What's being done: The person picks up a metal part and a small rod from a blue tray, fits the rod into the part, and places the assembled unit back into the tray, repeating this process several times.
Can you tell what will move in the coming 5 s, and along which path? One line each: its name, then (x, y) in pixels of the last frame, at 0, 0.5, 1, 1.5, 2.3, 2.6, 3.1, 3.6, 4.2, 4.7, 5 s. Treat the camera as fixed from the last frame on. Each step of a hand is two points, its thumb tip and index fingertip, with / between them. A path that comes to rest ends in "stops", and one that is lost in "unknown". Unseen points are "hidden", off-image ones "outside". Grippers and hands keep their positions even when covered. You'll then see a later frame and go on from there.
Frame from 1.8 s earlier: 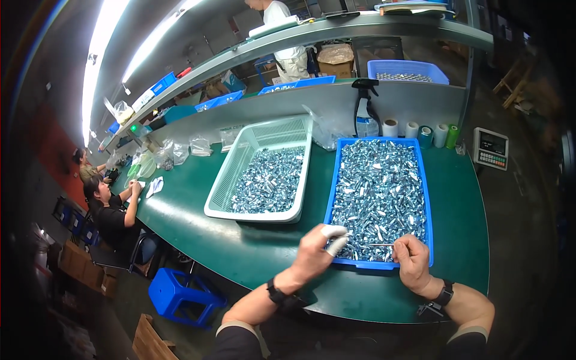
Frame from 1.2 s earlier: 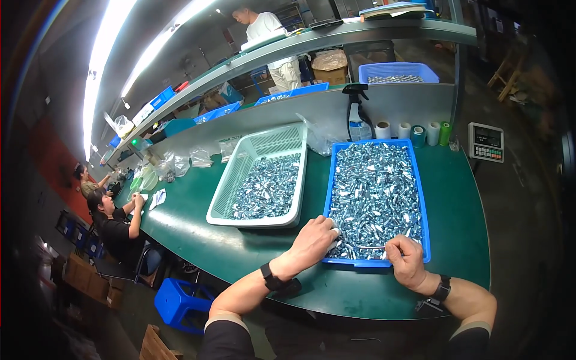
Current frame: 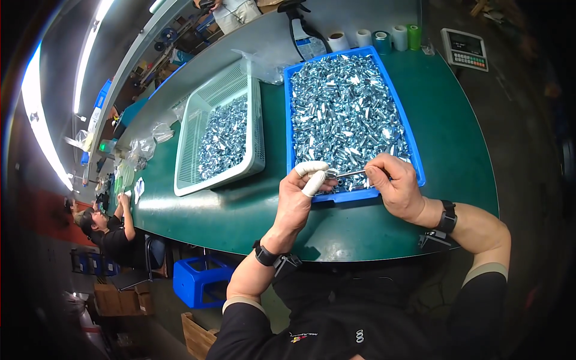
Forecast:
small shiny metal part: hidden hidden hidden hidden hidden hidden hidden hidden hidden (320, 163) (332, 170)
left hand: (322, 173)/(325, 166) (330, 178)/(332, 170) (330, 173)/(334, 172) (328, 172)/(333, 171) (331, 176)/(334, 169) (338, 179)/(341, 171) (337, 173)/(339, 164) (331, 173)/(331, 164) (300, 159)/(297, 141) (313, 167)/(312, 158) (329, 175)/(329, 166)
right hand: (368, 170)/(370, 172) (371, 165)/(374, 178) (367, 168)/(371, 175) (365, 167)/(371, 183) (364, 171)/(368, 182) (360, 175)/(365, 185) (358, 175)/(364, 181) (363, 170)/(367, 182) (362, 169)/(369, 177) (360, 167)/(364, 169) (362, 172)/(365, 173)

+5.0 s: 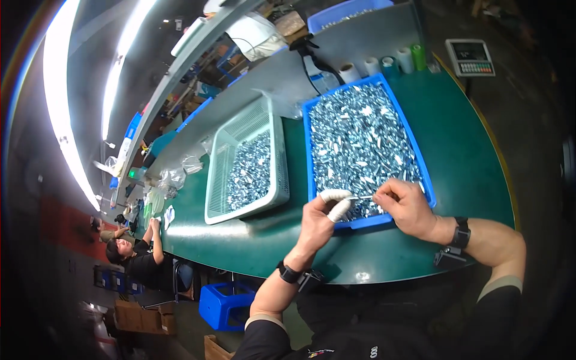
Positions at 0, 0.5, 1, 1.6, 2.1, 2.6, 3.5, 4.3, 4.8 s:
thin metal rod: (363, 197) (361, 194) (370, 196) (376, 194) (375, 195) (379, 192) (365, 203) (363, 197) (368, 199)
small shiny metal part: (349, 198) (346, 196) (359, 199) (371, 194) (369, 196) (370, 195) hidden hidden hidden
small shiny metal part: hidden hidden hidden hidden hidden hidden hidden (342, 194) (353, 204)
left hand: (346, 202)/(346, 195) (343, 201)/(344, 192) (355, 202)/(357, 194) (367, 199)/(370, 191) (367, 201)/(370, 192) (368, 199)/(370, 191) (279, 182)/(272, 168) (340, 199)/(338, 189) (349, 208)/(347, 199)
right hand: (375, 198)/(379, 199) (377, 192)/(382, 194) (378, 190)/(382, 202) (380, 190)/(385, 199) (380, 191)/(386, 201) (384, 186)/(389, 197) (378, 194)/(385, 202) stops

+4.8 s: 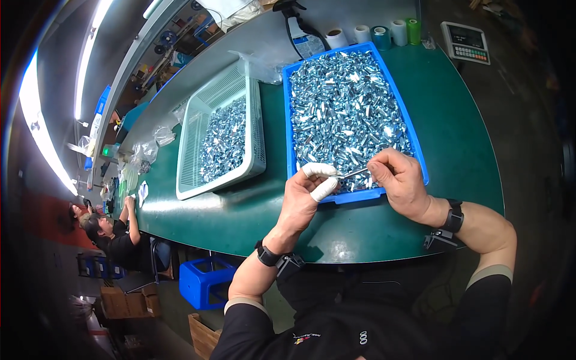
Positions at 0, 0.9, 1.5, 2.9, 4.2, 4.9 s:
thin metal rod: (356, 172) (369, 166) (370, 165) (372, 164) (350, 189) (351, 176)
small shiny metal part: (337, 176) (361, 168) (361, 167) (361, 167) hidden hidden
left hand: (333, 181)/(331, 172) (358, 172)/(360, 166) (360, 171)/(361, 164) (358, 170)/(359, 164) (344, 145)/(348, 131) (327, 172)/(331, 164)
right hand: (370, 164)/(373, 170) (375, 166)/(376, 166) (375, 159)/(379, 169) (376, 161)/(382, 171) (364, 180)/(371, 185) (366, 170)/(369, 172)

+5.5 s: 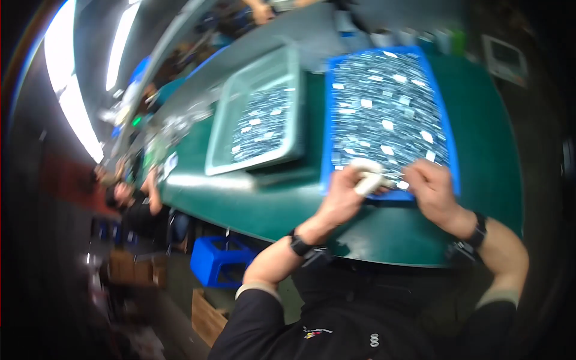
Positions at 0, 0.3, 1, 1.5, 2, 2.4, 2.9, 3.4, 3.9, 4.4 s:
thin metal rod: (395, 178) (407, 175) (403, 178) (402, 178) (401, 178) (403, 177) (402, 173) (405, 175) (400, 177) (392, 178)
small shiny metal part: (382, 175) (395, 177) (392, 180) (394, 180) (392, 179) (394, 180) (378, 175) hidden hidden hidden
left hand: (379, 178)/(382, 170) (390, 177)/(392, 174) (399, 184)/(397, 175) (398, 185)/(397, 175) (397, 184)/(396, 176) (396, 183)/(396, 175) (378, 181)/(376, 172) (344, 170)/(343, 150) (366, 169)/(363, 164) (358, 180)/(363, 167)
right hand: (408, 171)/(409, 182) (418, 170)/(421, 189) (414, 171)/(419, 181) (411, 171)/(417, 184) (413, 169)/(417, 182) (411, 173)/(417, 184) (417, 166)/(421, 177) (420, 166)/(423, 177) (416, 167)/(420, 178) (410, 170)/(412, 177)

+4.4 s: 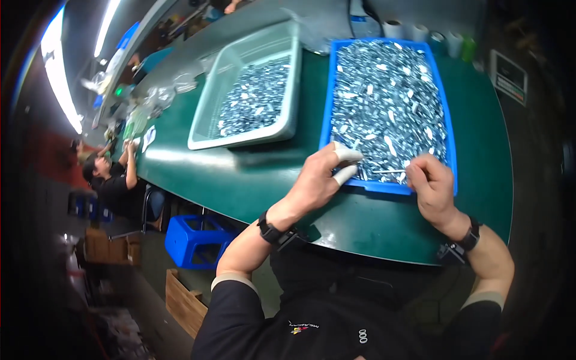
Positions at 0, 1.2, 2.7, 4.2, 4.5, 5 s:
thin metal rod: (392, 171) (412, 169) (398, 176) (387, 169) (385, 166) (400, 169)
small shiny metal part: (358, 164) (394, 170) (392, 175) hidden hidden hidden
small shiny metal part: hidden hidden hidden hidden (364, 164) (387, 170)
left hand: (355, 169)/(361, 156) (388, 173)/(388, 161) (391, 180)/(393, 169) (351, 161)/(351, 152) (362, 171)/(360, 162) (386, 178)/(384, 168)
right hand: (411, 165)/(411, 173) (429, 164)/(427, 171) (407, 174)/(410, 179) (405, 173)/(408, 176) (408, 169)/(409, 173) (414, 167)/(416, 179)

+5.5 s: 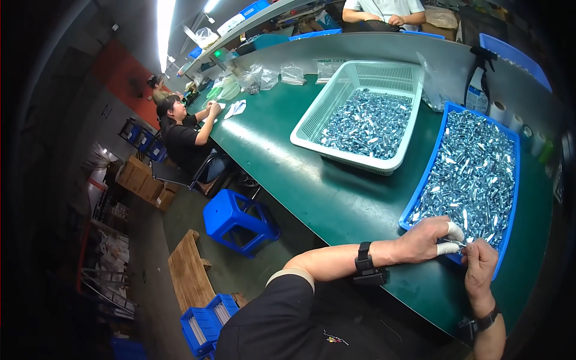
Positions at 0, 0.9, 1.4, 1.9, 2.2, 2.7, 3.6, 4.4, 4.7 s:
thin metal rod: (461, 243) (471, 231) (470, 225) stops
small shiny metal part: (455, 241) (465, 234) (464, 229) stops
left hand: (454, 249)/(458, 238) (460, 241)/(459, 236) (460, 236)/(460, 231) stops
right hand: (470, 242)/(466, 256) (476, 236)/(479, 222) (314, 335)/(300, 328) (314, 326)/(299, 319) (319, 327)/(303, 320) (319, 337)/(300, 330) (323, 341)/(300, 338) outside/(285, 359) outside

